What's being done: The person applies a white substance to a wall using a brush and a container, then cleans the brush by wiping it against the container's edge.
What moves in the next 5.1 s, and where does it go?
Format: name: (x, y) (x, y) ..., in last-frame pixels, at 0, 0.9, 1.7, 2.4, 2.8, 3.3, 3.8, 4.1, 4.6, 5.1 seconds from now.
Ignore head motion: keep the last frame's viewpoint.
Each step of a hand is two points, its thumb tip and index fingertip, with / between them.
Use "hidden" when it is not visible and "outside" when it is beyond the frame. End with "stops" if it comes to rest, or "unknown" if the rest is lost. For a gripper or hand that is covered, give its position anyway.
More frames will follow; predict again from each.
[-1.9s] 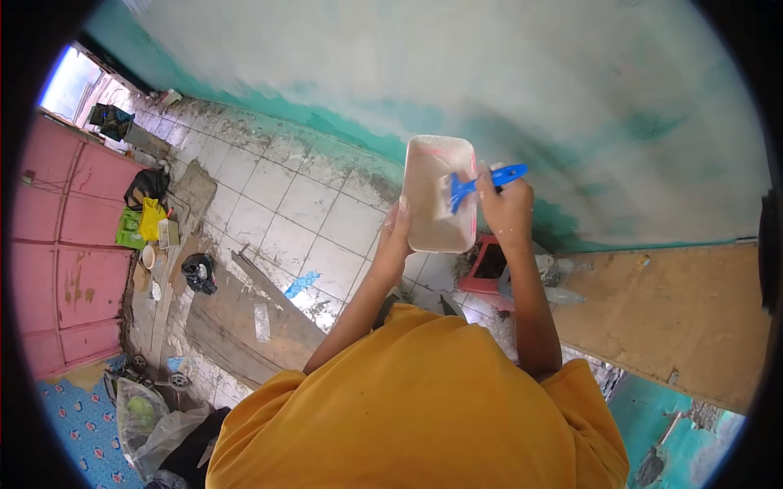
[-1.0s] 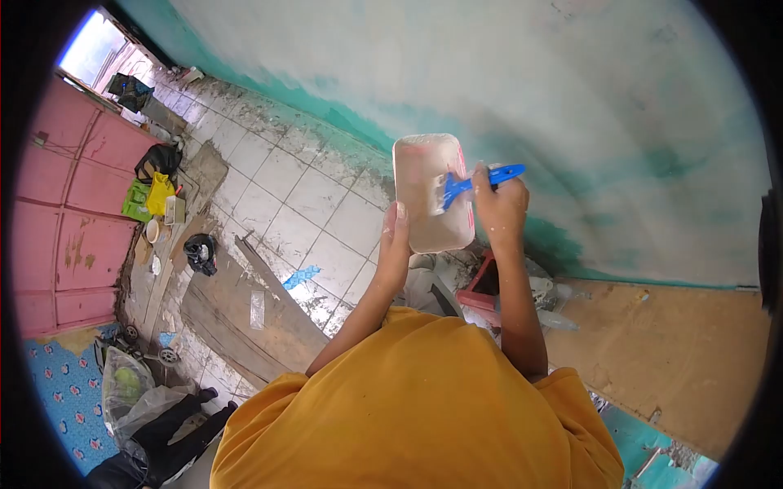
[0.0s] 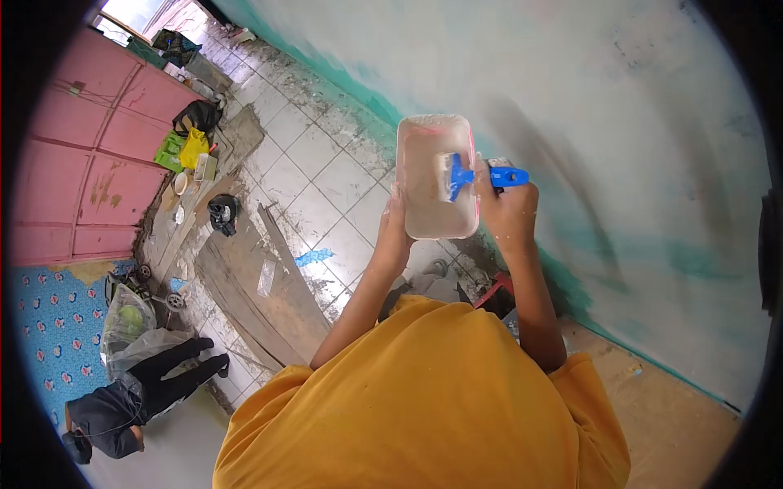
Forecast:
paint-coated rectangular plastic container: (437, 177) (368, 111) (347, 112) (331, 107) (321, 105) (309, 105) (309, 113) (306, 120) (306, 136) (313, 154)
blue-handled paintbrush: (481, 177) (392, 106) (352, 93) (339, 109) (320, 92) (328, 99) (321, 108) (322, 115) (312, 126) (323, 133)
left hand: (391, 188)/(418, 183) (321, 116)/(354, 119) (309, 111)/(336, 119) (290, 110)/(322, 115) (282, 109)/(312, 113) (268, 111)/(301, 112) (269, 118)/(304, 121) (265, 126)/(301, 128) (272, 152)/(304, 147) (278, 172)/(304, 169)
right hand: (477, 166)/(478, 174) (383, 94)/(393, 107) (345, 88)/(358, 98) (336, 93)/(347, 109) (317, 82)/(328, 95) (319, 90)/(328, 101) (310, 101)/(322, 111) (316, 102)/(329, 117) (306, 116)/(322, 129) (314, 125)/(330, 137)

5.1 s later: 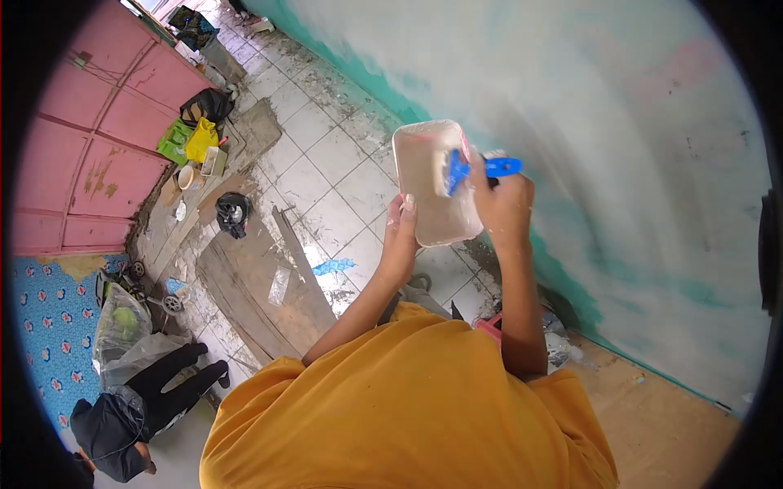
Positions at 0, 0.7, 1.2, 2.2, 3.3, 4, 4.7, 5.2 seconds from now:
paint-coated rectangular plastic container: (437, 182) (453, 201) (410, 164) (332, 98) (335, 94) (357, 79) (378, 74) (356, 68)
blue-handled paintbrush: (477, 170) (490, 197) (447, 172) (348, 70) (359, 73) (384, 50) (405, 64) (370, 43)
left hand: (405, 198)/(411, 193) (416, 210)/(430, 205) (367, 171)/(387, 172) (290, 105)/(319, 112) (293, 99)/(321, 107) (315, 87)/(337, 95) (343, 77)/(361, 89) (319, 70)/(341, 82)
right hand: (472, 160)/(480, 175) (487, 187)/(490, 193) (441, 158)/(448, 168) (339, 66)/(351, 75) (352, 68)/(363, 75) (376, 40)/(386, 51) (396, 53)/(408, 66) (366, 35)/(376, 48)

